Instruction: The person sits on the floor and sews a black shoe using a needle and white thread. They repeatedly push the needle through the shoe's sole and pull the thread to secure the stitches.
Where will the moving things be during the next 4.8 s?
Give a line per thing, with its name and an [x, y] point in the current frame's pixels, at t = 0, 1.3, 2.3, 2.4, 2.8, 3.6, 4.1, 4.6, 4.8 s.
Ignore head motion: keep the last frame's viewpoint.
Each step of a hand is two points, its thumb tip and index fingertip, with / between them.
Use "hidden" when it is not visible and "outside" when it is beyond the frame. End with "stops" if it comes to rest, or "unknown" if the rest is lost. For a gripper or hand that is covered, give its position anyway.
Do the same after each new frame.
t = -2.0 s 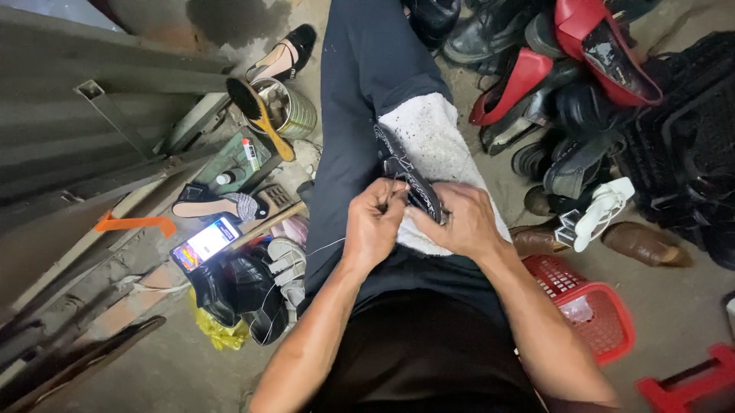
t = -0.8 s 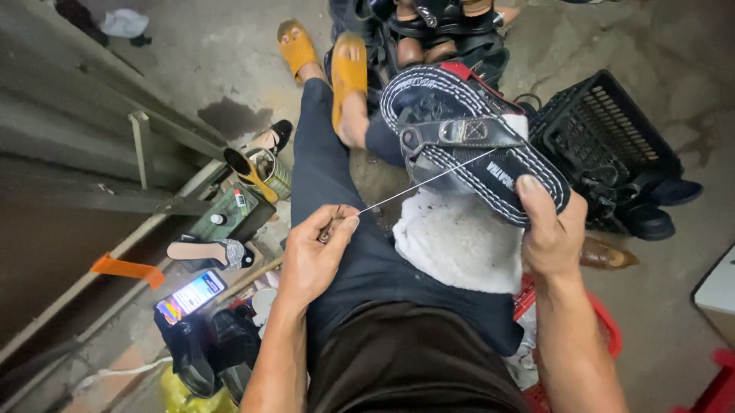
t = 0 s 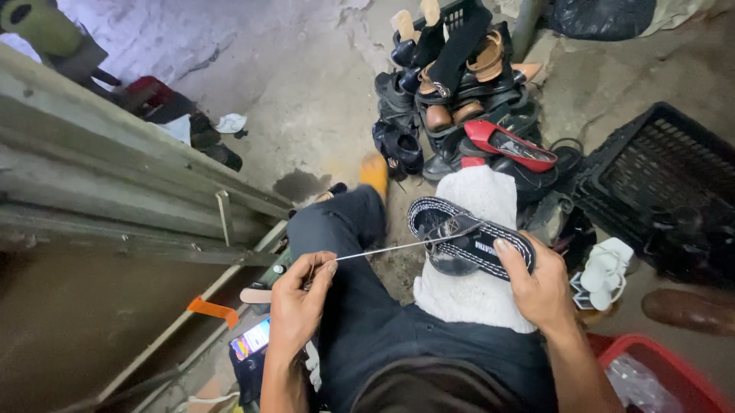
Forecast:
black sandal with white stitching: [469, 237] [424, 218] [435, 209] [435, 208] [409, 211] [370, 220] [383, 220] stops
sewing awl needle: [310, 273] [404, 217] [439, 199] [437, 201] [400, 206] [355, 223] [359, 227] [364, 230] [331, 249]
white thread: [385, 249] [373, 248] [373, 248] [373, 248] [373, 248] [392, 235] [397, 250] [389, 243] [356, 258]
left hand: [330, 265]/[336, 264] [391, 232]/[401, 221] [426, 213]/[438, 203] [423, 215]/[436, 206] [381, 219]/[399, 212] [351, 224]/[355, 228] [369, 219]/[369, 231] [372, 233]/[357, 243] [335, 252]/[318, 273]
right hand: [503, 244]/[498, 251] [452, 219]/[453, 228] [464, 208]/[464, 217] [461, 206]/[461, 216] [413, 223]/[424, 225] [425, 194]/[426, 187] [399, 214]/[389, 218] [393, 214]/[385, 197] [400, 217]/[395, 204]

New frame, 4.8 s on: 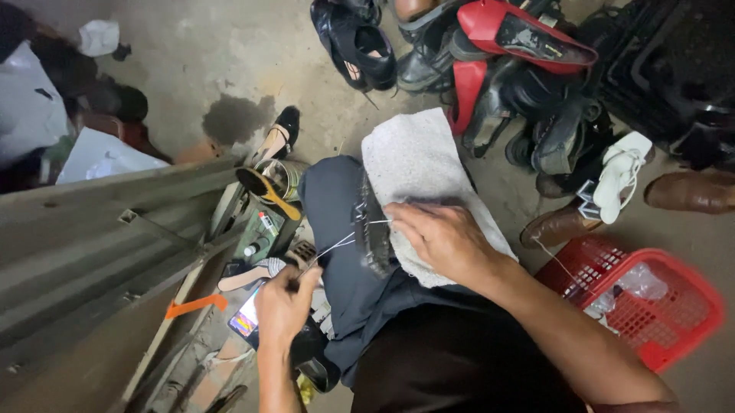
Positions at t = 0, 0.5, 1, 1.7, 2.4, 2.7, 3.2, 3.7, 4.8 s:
black sandal with white stitching: [373, 226] [373, 226] [382, 219] [393, 212] [395, 211] [399, 211] [396, 214] [388, 220] [406, 201]
sewing awl needle: [312, 263] [318, 249] [358, 242] [378, 226] [297, 326] [290, 366] [298, 320] [375, 241] [412, 224]
white thread: [342, 241] [352, 239] [374, 225] [386, 217] [352, 265] [355, 260] [362, 254] [427, 213] [318, 276]
left hand: [318, 269]/[305, 299] [326, 248]/[330, 266] [363, 249]/[370, 251] [382, 227]/[373, 220] [308, 336]/[302, 353] [300, 372]/[292, 363] [301, 331]/[288, 322] [380, 257]/[382, 244] [409, 248]/[420, 223]
right hand: [397, 225]/[386, 207] [419, 269]/[417, 278] [387, 257]/[387, 212] [407, 239]/[415, 224] [413, 239]/[416, 229] [418, 235]/[420, 221] [410, 244]/[416, 227] [526, 182]/[523, 212] [428, 226]/[438, 198]

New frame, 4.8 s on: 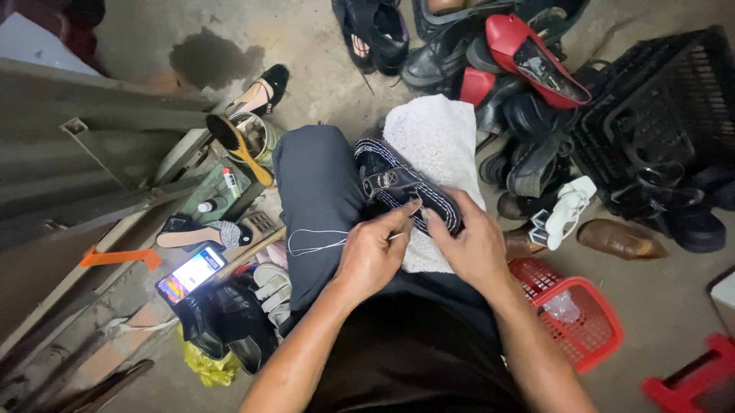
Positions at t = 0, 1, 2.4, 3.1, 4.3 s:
black sandal with white stitching: [404, 186] [410, 185] [363, 207] [364, 209] [374, 202]
sewing awl needle: [413, 208] [416, 200] [350, 220] [348, 222] [318, 225]
white thread: [316, 240] [316, 240] [382, 214] [375, 214] [342, 226]
left hand: [406, 231]/[420, 209] [405, 228]/[419, 208] [342, 225]/[350, 227] [349, 223]/[361, 227] [326, 231]/[325, 245]
right hand: [426, 213]/[439, 189] [437, 208]/[445, 204] [394, 225]/[394, 223] [420, 194]/[404, 186] [457, 277]/[437, 282]

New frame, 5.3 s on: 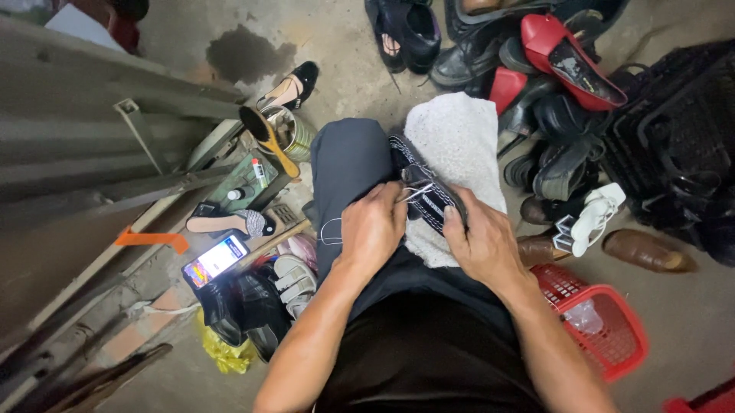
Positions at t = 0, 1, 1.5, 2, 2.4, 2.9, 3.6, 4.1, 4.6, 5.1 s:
black sandal with white stitching: [425, 184] [438, 179] [441, 180] [439, 178] [430, 187] [416, 187] [427, 187] [450, 184] stops
sewing awl needle: [409, 195] [433, 188] [290, 284] [254, 302] [392, 223] [392, 216] [418, 215] [437, 197] [365, 203] [449, 207]
white thread: [333, 231] [356, 224] [377, 224] [364, 231] [388, 179] [504, 158] [374, 175] [409, 167] stops
left hand: [401, 199]/[404, 192] [432, 192]/[432, 187] [301, 286]/[302, 278] [259, 307]/[258, 310] [406, 219]/[390, 183] [403, 214]/[411, 207] [428, 218]/[439, 203] [419, 231]/[431, 208] [361, 235]/[354, 209] [434, 232]/[445, 213]
right hand: [448, 211]/[444, 191] [474, 191]/[468, 194] [475, 194]/[471, 199] [473, 193]/[469, 194] [434, 220]/[446, 206] [596, 170]/[576, 173] [441, 243]/[478, 244] [490, 202]/[496, 208] stops

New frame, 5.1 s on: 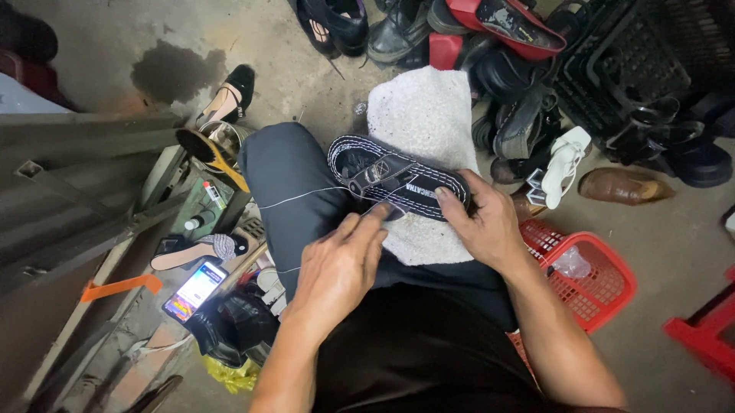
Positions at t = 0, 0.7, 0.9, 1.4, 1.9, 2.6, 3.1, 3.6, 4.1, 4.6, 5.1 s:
black sandal with white stitching: [399, 178] [398, 177] [398, 176] [388, 183] [366, 190] [344, 201] [347, 201] [345, 200] [345, 200] [366, 189] [373, 183]
sewing awl needle: [392, 206] [408, 189] [409, 189] [389, 200] [366, 204] [328, 216] [332, 218] [297, 238] [306, 236] [354, 234] [359, 200]
white thread: [301, 196] [301, 196] [301, 196] [301, 196] [301, 196] [364, 216] [360, 208] [321, 222] [301, 229] [271, 215] [282, 206]
left hand: [381, 236]/[390, 212] [397, 219]/[408, 200] [397, 220]/[410, 201] [366, 224]/[393, 207] [342, 220]/[372, 207] [327, 221]/[332, 222] [343, 224]/[339, 219] [301, 250]/[276, 260] [318, 238]/[318, 241] [365, 243]/[365, 249] [363, 202]/[360, 201]
right hand: [439, 193]/[442, 190] [439, 188]/[444, 188] [439, 186]/[444, 188] [417, 211]/[419, 208] [373, 227]/[390, 219] [373, 232]/[368, 231] [366, 214]/[356, 210] [384, 219]/[373, 217] [365, 280]/[361, 249] [384, 225]/[394, 217] [400, 216]/[411, 218]

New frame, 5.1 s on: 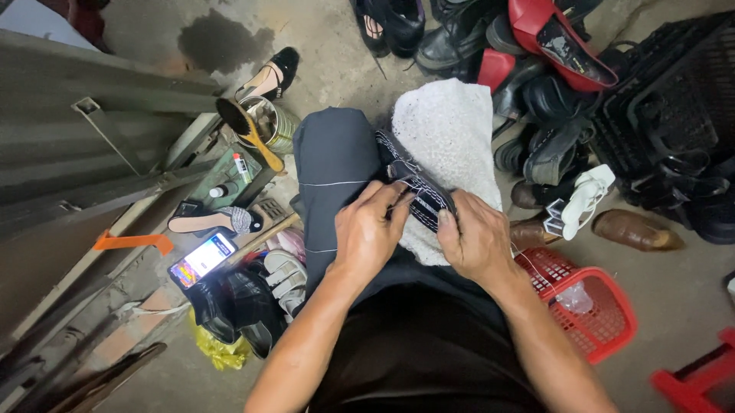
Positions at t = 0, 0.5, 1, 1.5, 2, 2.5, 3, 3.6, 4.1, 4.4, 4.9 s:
black sandal with white stitching: [415, 180] [421, 176] [422, 175] [411, 185] [411, 185] [421, 177] [425, 173] [423, 173] [415, 182] [409, 182] [387, 192]
sewing awl needle: [404, 193] [278, 278] [327, 251] [387, 218] [387, 213] [413, 197] [427, 182] [430, 181] [417, 188] [410, 193] [380, 203]
white thread: [339, 184] [356, 224] [350, 227] [331, 211] [314, 211] [316, 215] [336, 213] [336, 213] [359, 208] [373, 204] [395, 199]
left hand: [408, 196]/[405, 194] [287, 289]/[292, 284] [246, 337]/[240, 342] [404, 226]/[392, 187] [387, 225]/[399, 210] [403, 218]/[417, 196] [414, 215]/[427, 191] [415, 211]/[432, 191] [389, 208]/[413, 206] [395, 202]/[420, 199] [376, 205]/[382, 211]
right hand: [441, 215]/[448, 221] [455, 206]/[457, 211] [457, 201]/[463, 211] [448, 213]/[451, 218] [476, 208]/[468, 181] [444, 218]/[456, 220] [469, 192]/[473, 206] [467, 191]/[470, 204] [432, 212]/[448, 220] [422, 222]/[434, 206] [420, 207]/[419, 205]

